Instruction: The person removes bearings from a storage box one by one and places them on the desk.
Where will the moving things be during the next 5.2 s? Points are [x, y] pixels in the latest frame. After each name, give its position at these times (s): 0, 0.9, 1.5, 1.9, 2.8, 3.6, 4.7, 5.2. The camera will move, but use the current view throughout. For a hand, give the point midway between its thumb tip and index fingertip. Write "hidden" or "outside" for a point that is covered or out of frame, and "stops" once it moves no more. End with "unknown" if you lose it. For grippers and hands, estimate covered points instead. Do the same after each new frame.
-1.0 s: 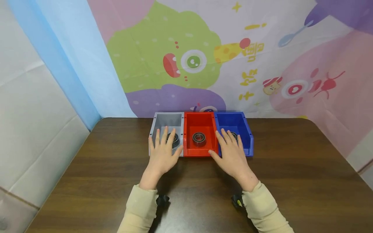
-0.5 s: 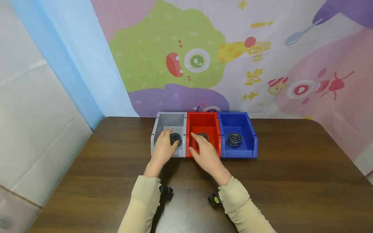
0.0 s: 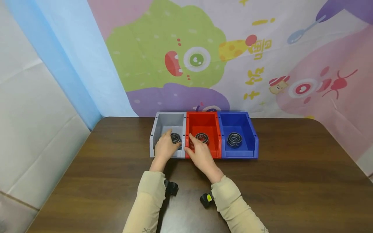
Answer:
black and silver ball bearing: [175, 138] [173, 138] [172, 141] [172, 145] [176, 165] [172, 168] stops
left hand: [175, 135] [175, 136] [175, 139] [176, 143] [180, 165] [174, 167] stops

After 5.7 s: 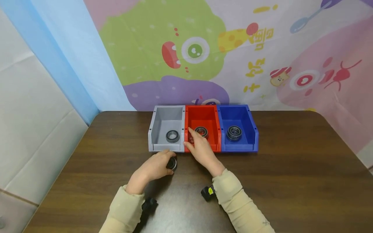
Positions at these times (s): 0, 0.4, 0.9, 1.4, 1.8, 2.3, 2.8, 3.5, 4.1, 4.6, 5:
black and silver ball bearing: [173, 136] [173, 136] [173, 136] [173, 136] [176, 133] [177, 133] [176, 134] [172, 140] [169, 166] [171, 182] [172, 184]
left hand: [173, 161] [174, 158] [175, 154] [175, 135] [177, 132] [177, 134] [177, 133] [174, 138] [171, 164] [173, 178] [172, 182]

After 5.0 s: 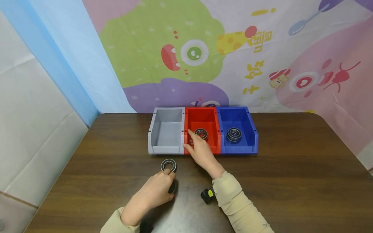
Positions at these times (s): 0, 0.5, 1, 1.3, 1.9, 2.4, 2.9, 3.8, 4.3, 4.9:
left hand: [172, 184] [171, 183] [171, 180] [171, 180] [183, 148] [182, 142] stops
right hand: [184, 136] [184, 136] [184, 136] [184, 136] [192, 130] [196, 132] stops

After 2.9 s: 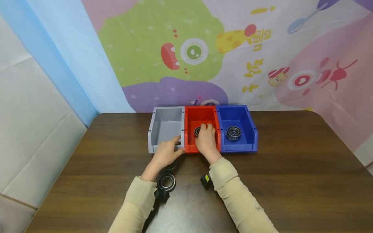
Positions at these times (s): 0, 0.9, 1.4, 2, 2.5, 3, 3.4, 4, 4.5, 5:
black and silver ball bearing: [200, 133] [200, 132] [200, 131] [200, 131] [202, 137] [202, 148] [201, 155] [198, 162] [198, 165] [198, 165]
right hand: [196, 130] [197, 130] [197, 128] [195, 130] [198, 135] [197, 147] [196, 153] [194, 160] [194, 163] [194, 163]

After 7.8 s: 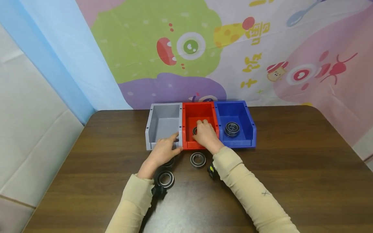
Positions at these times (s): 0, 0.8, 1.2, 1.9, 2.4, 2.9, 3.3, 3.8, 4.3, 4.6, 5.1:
black and silver ball bearing: [199, 131] [199, 131] [197, 129] [203, 148] [202, 171] [198, 179] stops
right hand: [193, 130] [195, 130] [193, 127] [197, 147] [196, 170] [193, 177] [194, 178] [193, 177] [198, 170] [222, 141] [227, 128]

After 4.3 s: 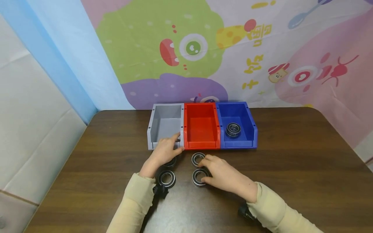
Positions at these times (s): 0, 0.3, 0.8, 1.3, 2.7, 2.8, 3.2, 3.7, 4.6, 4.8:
black and silver ball bearing: [233, 129] [233, 129] [232, 129] [231, 130] [229, 130] [229, 131] [231, 130] [235, 133] [235, 160] [234, 160]
right hand: [199, 170] [223, 142] [229, 129] [223, 129] [223, 129] [224, 128] [226, 129] [226, 135] [227, 158] [226, 159]

